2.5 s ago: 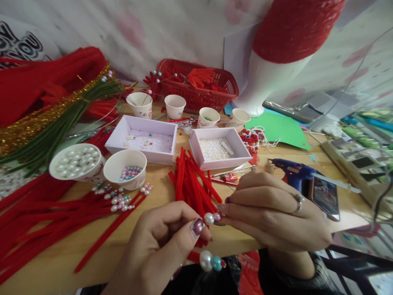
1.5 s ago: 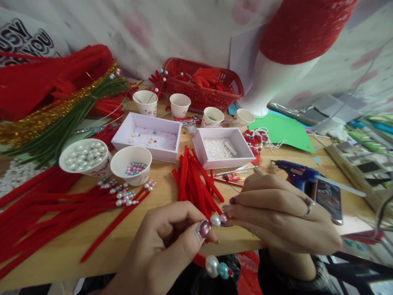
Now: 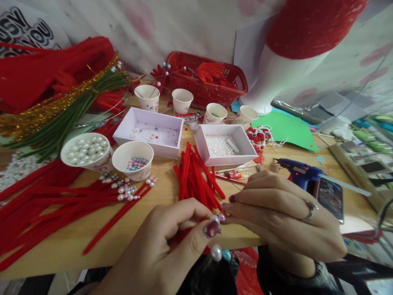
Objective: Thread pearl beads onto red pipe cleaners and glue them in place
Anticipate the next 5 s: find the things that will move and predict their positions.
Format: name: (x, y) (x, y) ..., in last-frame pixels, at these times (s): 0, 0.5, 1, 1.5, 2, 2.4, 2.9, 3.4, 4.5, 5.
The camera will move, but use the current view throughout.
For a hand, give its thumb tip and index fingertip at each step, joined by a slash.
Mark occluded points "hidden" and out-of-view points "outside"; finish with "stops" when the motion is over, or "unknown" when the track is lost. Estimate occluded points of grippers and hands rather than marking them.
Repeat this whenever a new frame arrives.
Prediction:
red pipe cleaners with white, pink and blue beads: (200, 238) (199, 234) (199, 227) (192, 222) (191, 223) (188, 219) (194, 219) (181, 237) (188, 245) (186, 253)
left hand: (222, 218)/(217, 238) (220, 215)/(214, 233) (211, 209)/(207, 228) (202, 199)/(200, 219) (201, 196)/(205, 215) (193, 190)/(199, 211) (212, 200)/(211, 209) (191, 205)/(201, 217) (194, 221)/(201, 232) (193, 226)/(200, 240)
right hand: (237, 209)/(226, 211) (231, 208)/(223, 211) (237, 208)/(217, 211) (214, 202)/(210, 197) (216, 203)/(212, 192) (228, 189)/(224, 195) (217, 192)/(220, 204) (248, 179)/(242, 212) (208, 212)/(206, 211) (209, 224)/(201, 223)

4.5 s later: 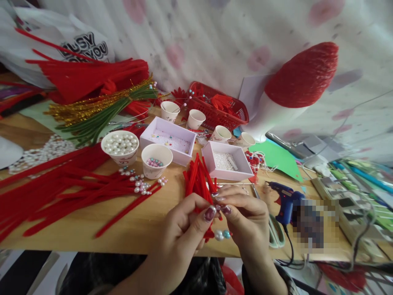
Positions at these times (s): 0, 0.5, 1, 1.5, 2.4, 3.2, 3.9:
red pipe cleaners with white, pink and blue beads: (204, 228) (204, 232) (185, 220) (184, 215) (196, 229) (198, 235) (201, 238)
left hand: (214, 207)/(212, 222) (214, 209)/(211, 228) (193, 193)/(191, 212) (195, 192)/(196, 206) (221, 225)/(212, 238) (228, 234)/(213, 249) (223, 235)/(209, 254)
right hand: (219, 206)/(221, 202) (222, 212)/(219, 209) (222, 162)/(219, 162) (221, 157)/(224, 159) (235, 201)/(225, 205) (243, 220)/(228, 218) (250, 237)/(233, 227)

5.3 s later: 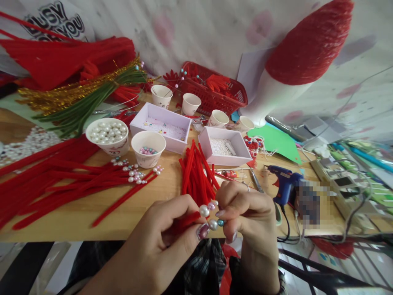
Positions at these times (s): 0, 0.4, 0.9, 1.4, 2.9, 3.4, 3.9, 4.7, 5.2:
red pipe cleaners with white, pink and blue beads: (187, 222) (191, 217) (188, 218) (182, 219) (168, 210) (167, 209) (183, 209) (186, 215) (184, 212)
left hand: (210, 223)/(201, 238) (213, 218)/(207, 226) (204, 212)/(205, 222) (201, 202)/(193, 206) (184, 197)/(194, 201) (199, 199)/(199, 203) (193, 201)/(200, 206) (204, 212)/(201, 225) (205, 209)/(201, 224)
right hand: (221, 231)/(223, 220) (220, 220)/(222, 216) (218, 204)/(222, 209) (266, 203)/(253, 217) (215, 215)/(205, 199) (201, 199)/(198, 204) (237, 192)/(250, 177) (207, 214)/(235, 189) (205, 211)/(228, 187)

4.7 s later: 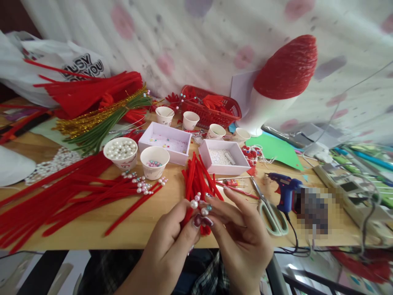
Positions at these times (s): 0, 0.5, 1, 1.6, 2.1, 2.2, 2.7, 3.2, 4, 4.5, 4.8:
red pipe cleaners with white, pink and blue beads: (189, 218) (187, 216) (199, 227) (201, 224) (197, 214) (200, 207) (105, 189) hidden hidden hidden hidden
pair of red pipe cleaners: hidden hidden hidden hidden hidden hidden hidden hidden (218, 186) (217, 196) (217, 193)
left hand: (203, 213)/(203, 228) (205, 211)/(203, 227) (203, 217)/(210, 212) (200, 213)/(208, 232) (198, 211)/(206, 201) (196, 216)/(206, 212) (90, 194)/(103, 189) (69, 196)/(80, 181) (212, 205)/(221, 209) (136, 144)/(137, 144) (141, 142)/(140, 147)
right hand: (208, 218)/(229, 192) (206, 215)/(223, 191) (198, 221)/(193, 203) (217, 204)/(189, 195) (198, 203)/(184, 198) (208, 196)/(196, 195) (234, 186)/(231, 193) (192, 177)/(196, 179) (217, 186)/(210, 185) (210, 188)/(208, 191) (210, 188)/(208, 187)

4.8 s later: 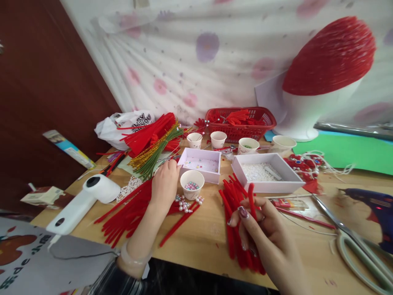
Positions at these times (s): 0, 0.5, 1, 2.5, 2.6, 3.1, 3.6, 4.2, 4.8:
pair of red pipe cleaners: (252, 215) (238, 233) (236, 246) (238, 247) (227, 239) (223, 236) (209, 255) (211, 250) (211, 251)
large white pearl bead: hidden hidden (196, 216) hidden hidden hidden (198, 264) (200, 254) (201, 253)
large white pearl bead: hidden hidden hidden hidden hidden hidden (198, 230) (198, 221) (204, 228)
left hand: (178, 167)/(178, 171) (152, 173)/(154, 186) (196, 204)/(199, 218) (209, 225)/(213, 232) (205, 222)/(208, 230) (216, 231)/(215, 231) (197, 221)/(200, 206) (196, 214)/(201, 216) (204, 224)/(203, 225)
right hand: (242, 208)/(242, 208) (225, 220)/(219, 228) (218, 236)/(219, 250) (217, 241)/(216, 251) (217, 239)/(211, 240) (220, 233)/(220, 254) (209, 241)/(208, 269) (209, 241)/(208, 263) (213, 244)/(214, 262)

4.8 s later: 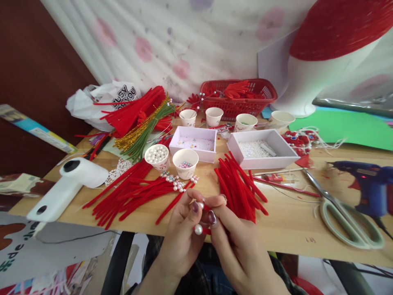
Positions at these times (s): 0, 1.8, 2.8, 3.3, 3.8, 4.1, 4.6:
pair of red pipe cleaners: (209, 227) (221, 218) (225, 214) (223, 210) (230, 205) (229, 211) (225, 212)
large white pearl bead: (198, 229) (207, 207) (213, 206) (210, 202) (216, 197) (213, 201) (208, 201)
large white pearl bead: (201, 206) (214, 203) (219, 203) (216, 199) (225, 195) (223, 200) (218, 201)
left hand: (201, 202)/(199, 203) (181, 162)/(186, 169) (182, 159)/(184, 166) (191, 159)/(194, 162) (182, 145)/(188, 142) (196, 172)/(197, 182) (208, 191)/(206, 198)
right hand: (211, 220)/(212, 236) (216, 214)/(200, 215) (221, 213)/(207, 210) (214, 209)/(204, 213) (220, 202)/(210, 205) (218, 207)/(211, 225) (213, 207)/(214, 232)

